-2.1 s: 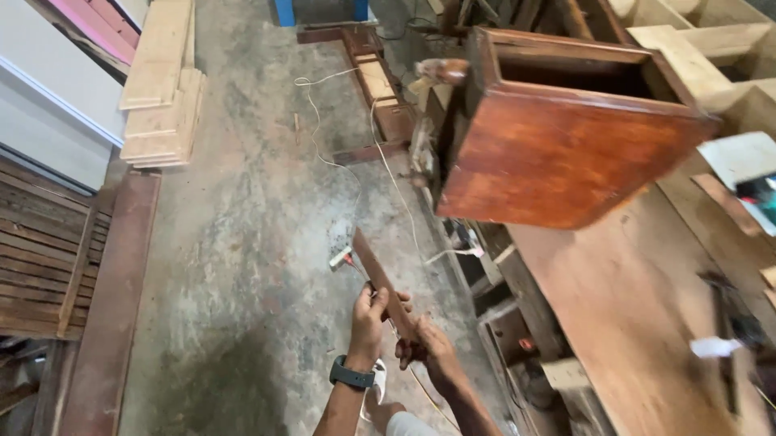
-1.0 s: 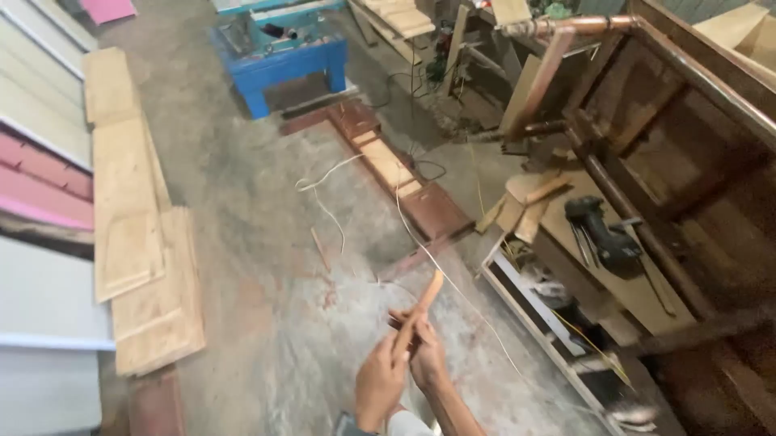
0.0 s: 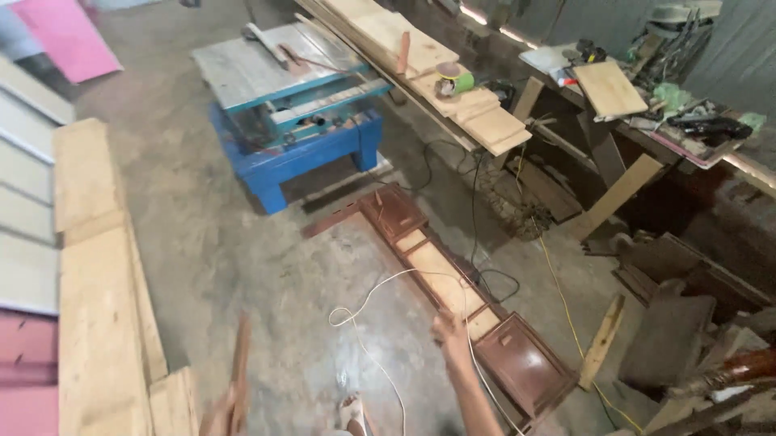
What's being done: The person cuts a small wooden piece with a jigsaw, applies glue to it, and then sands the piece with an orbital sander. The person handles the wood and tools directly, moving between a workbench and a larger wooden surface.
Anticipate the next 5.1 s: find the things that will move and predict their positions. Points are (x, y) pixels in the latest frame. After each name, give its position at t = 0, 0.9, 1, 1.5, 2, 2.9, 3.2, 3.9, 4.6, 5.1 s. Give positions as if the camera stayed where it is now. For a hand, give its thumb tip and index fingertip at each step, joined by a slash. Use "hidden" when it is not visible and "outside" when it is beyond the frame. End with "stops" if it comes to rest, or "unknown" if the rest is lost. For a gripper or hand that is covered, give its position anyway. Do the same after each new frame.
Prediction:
long reddish-brown wood strip: (375, 324) (401, 62) (401, 62) (404, 96) (399, 66) stops
short light-brown wood strip: (404, 52) (404, 52) (404, 52) (404, 52) (404, 52) (404, 52) (404, 52) (404, 52) (428, 47) (420, 59)
green sander with yellow disc: (456, 82) (456, 82) (456, 82) (462, 84) (524, 108) (464, 66) (444, 44) (437, 47) (439, 40) (430, 39)
right hand: (435, 321)/(437, 313) (467, 120)/(480, 99) (466, 115)/(475, 91) (458, 98)/(457, 89) (511, 121)/(528, 117) (474, 67)/(485, 83) (461, 58)/(465, 63) (457, 64)/(466, 71) (436, 43)/(460, 33) (422, 46)/(441, 36)

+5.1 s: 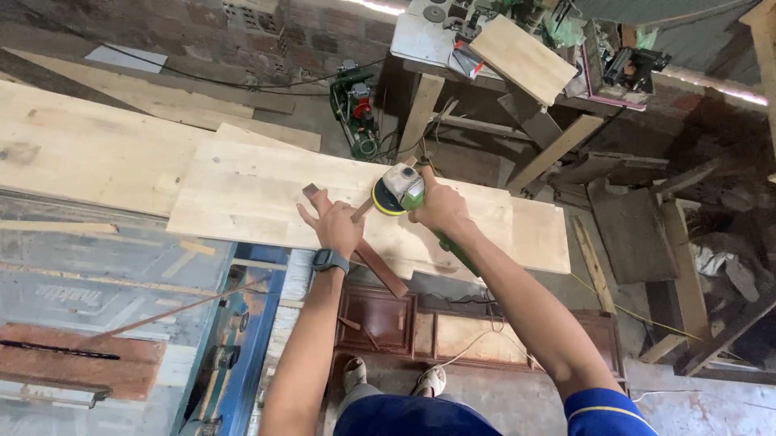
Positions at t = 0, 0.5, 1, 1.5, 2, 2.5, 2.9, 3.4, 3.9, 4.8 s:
short light-brown wood strip: (369, 203) (372, 201) (373, 202) (383, 193) (378, 195) (370, 201) (384, 188) (385, 187) (370, 199) (395, 210)
green sander with yellow disc: (430, 212) (438, 203) (432, 204) (457, 190) (446, 193) (432, 203) (463, 183) (460, 178) (434, 191) (524, 215)
left hand: (360, 216)/(354, 216) (358, 217)/(358, 218) (377, 221)/(362, 208) (367, 218)/(357, 216) (366, 217)/(354, 217) (364, 216)/(355, 219) (364, 215)/(355, 214) (363, 215)/(354, 217) (362, 215)/(355, 216) (399, 191)/(418, 181)
right hand: (408, 219)/(416, 178) (418, 207)/(428, 171) (418, 212)/(427, 173) (439, 194)/(452, 157) (432, 200)/(442, 163) (416, 212)/(426, 171) (447, 189)/(463, 150) (443, 184)/(458, 150) (419, 200)/(425, 161) (500, 205)/(535, 179)

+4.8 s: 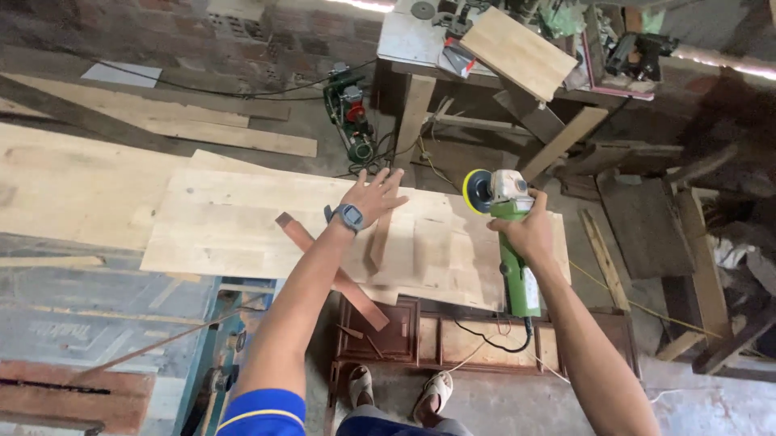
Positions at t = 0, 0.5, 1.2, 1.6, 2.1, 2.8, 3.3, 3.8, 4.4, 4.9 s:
short light-brown wood strip: (382, 228) (387, 204) (362, 221) (383, 209) (375, 212) (382, 209) (377, 208) (382, 213) (376, 218) (368, 222)
green sander with yellow disc: (513, 235) (511, 242) (425, 229) (462, 208) (440, 211) (460, 209) (451, 208) (476, 223) (453, 231) (429, 236)
left hand: (385, 208)/(405, 197) (372, 229)/(360, 216) (356, 223)/(348, 235) (359, 224)/(351, 236) (356, 224)/(349, 236) (358, 222)/(351, 236) (355, 224)/(349, 236) (357, 225)/(349, 227) (358, 246)/(351, 248) (345, 242)/(347, 246)
right hand: (486, 226)/(524, 196) (479, 242)/(514, 207) (408, 240)/(418, 196) (447, 211)/(460, 176) (424, 223)/(437, 182) (444, 216)/(460, 178) (438, 216)/(451, 179) (452, 220)/(478, 182) (432, 233)/(449, 190) (415, 246)/(422, 202)

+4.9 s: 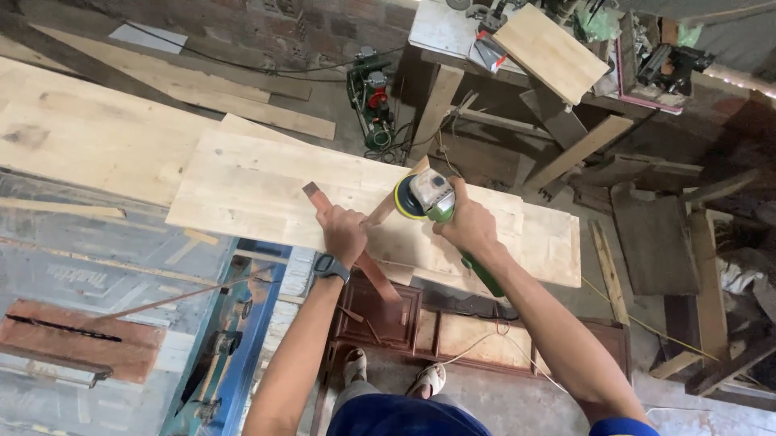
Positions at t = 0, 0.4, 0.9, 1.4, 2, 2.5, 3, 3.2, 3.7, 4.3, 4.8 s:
short light-brown wood strip: (387, 205) (380, 211) (392, 201) (383, 210) (394, 191) (400, 185) (392, 191) (387, 194) (373, 206) (383, 197) (381, 201)
green sander with yellow disc: (450, 222) (437, 231) (466, 205) (446, 220) (478, 210) (490, 223) (502, 236) (454, 223) (434, 223) (461, 204) (453, 204)
left hand: (362, 222)/(363, 226) (360, 220)/(360, 229) (371, 213)/(361, 228) (365, 221)/(361, 230) (368, 220)/(366, 214) (398, 188)/(380, 182) (363, 214)/(358, 225) (359, 215)/(355, 227) (359, 218)/(357, 223) stops
right hand: (436, 230)/(446, 188) (426, 243)/(431, 198) (448, 208)/(465, 170) (429, 230)/(441, 187) (456, 207)/(481, 168) (468, 220)/(496, 183) (475, 238)/(504, 199) (436, 232)/(452, 190) (423, 231)/(429, 188) (441, 205)/(460, 165) (434, 211)/(449, 171)

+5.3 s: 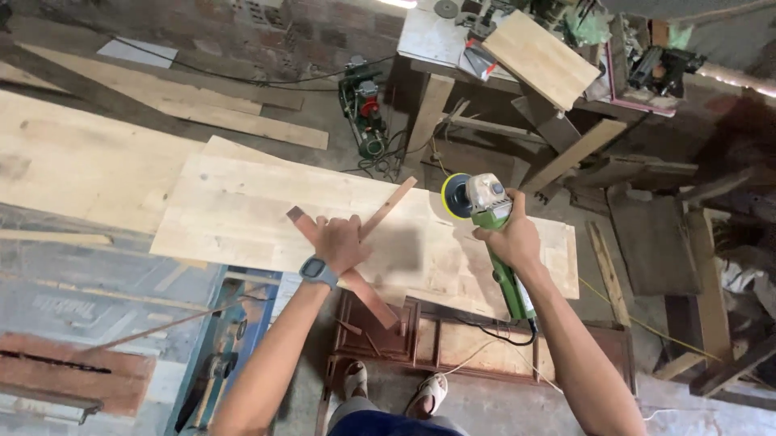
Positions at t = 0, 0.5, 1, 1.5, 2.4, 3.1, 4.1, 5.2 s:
short light-brown wood strip: (386, 208) (381, 210) (381, 202) (369, 216) (374, 211) (383, 207) stops
green sander with yellow disc: (497, 239) (520, 255) (474, 243) (435, 226) (442, 216) (453, 208) (456, 217) (478, 213)
left hand: (364, 241)/(354, 235) (377, 210)/(386, 200) (364, 227)/(354, 231) (357, 228)/(355, 239) (361, 229)/(355, 239) (364, 235)/(360, 239) (367, 247)/(370, 231) (366, 238)/(367, 232)
right hand: (472, 232)/(501, 194) (493, 252)/(527, 218) (455, 245)/(478, 203) (420, 235)/(428, 193) (424, 222)/(435, 182) (435, 213)/(451, 174) (438, 222)/(453, 182) (455, 211)/(482, 172)

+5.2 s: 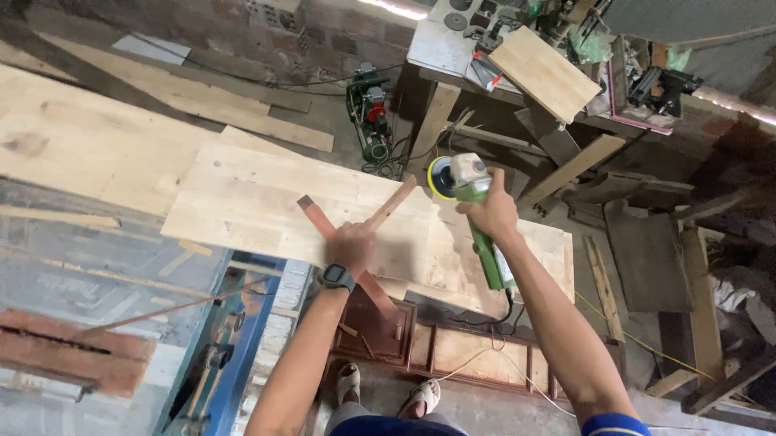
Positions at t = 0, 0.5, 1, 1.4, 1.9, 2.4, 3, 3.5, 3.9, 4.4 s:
short light-brown wood strip: (389, 206) (384, 197) (391, 209) (378, 219) (390, 210) (380, 217) (379, 219) (391, 197) (378, 208) (384, 204)
green sander with yellow disc: (479, 213) (497, 244) (468, 245) (441, 239) (467, 213) (449, 224) (444, 224) (478, 218) (440, 227) (456, 207)
left hand: (368, 234)/(370, 228) (369, 224)/(362, 215) (370, 232)/(361, 240) (362, 238)/(359, 240) (364, 232)/(363, 237) (367, 231)/(365, 235) (366, 230)/(367, 235) (365, 227)/(364, 226) stops
right hand: (457, 210)/(484, 174) (471, 238)/(499, 205) (448, 246)/(467, 207) (426, 245)/(437, 204) (449, 216)/(468, 179) (429, 234)/(441, 197) (424, 232)/(438, 193) (452, 219)/(478, 183) (422, 234)/(436, 193) (436, 211)/(455, 175)

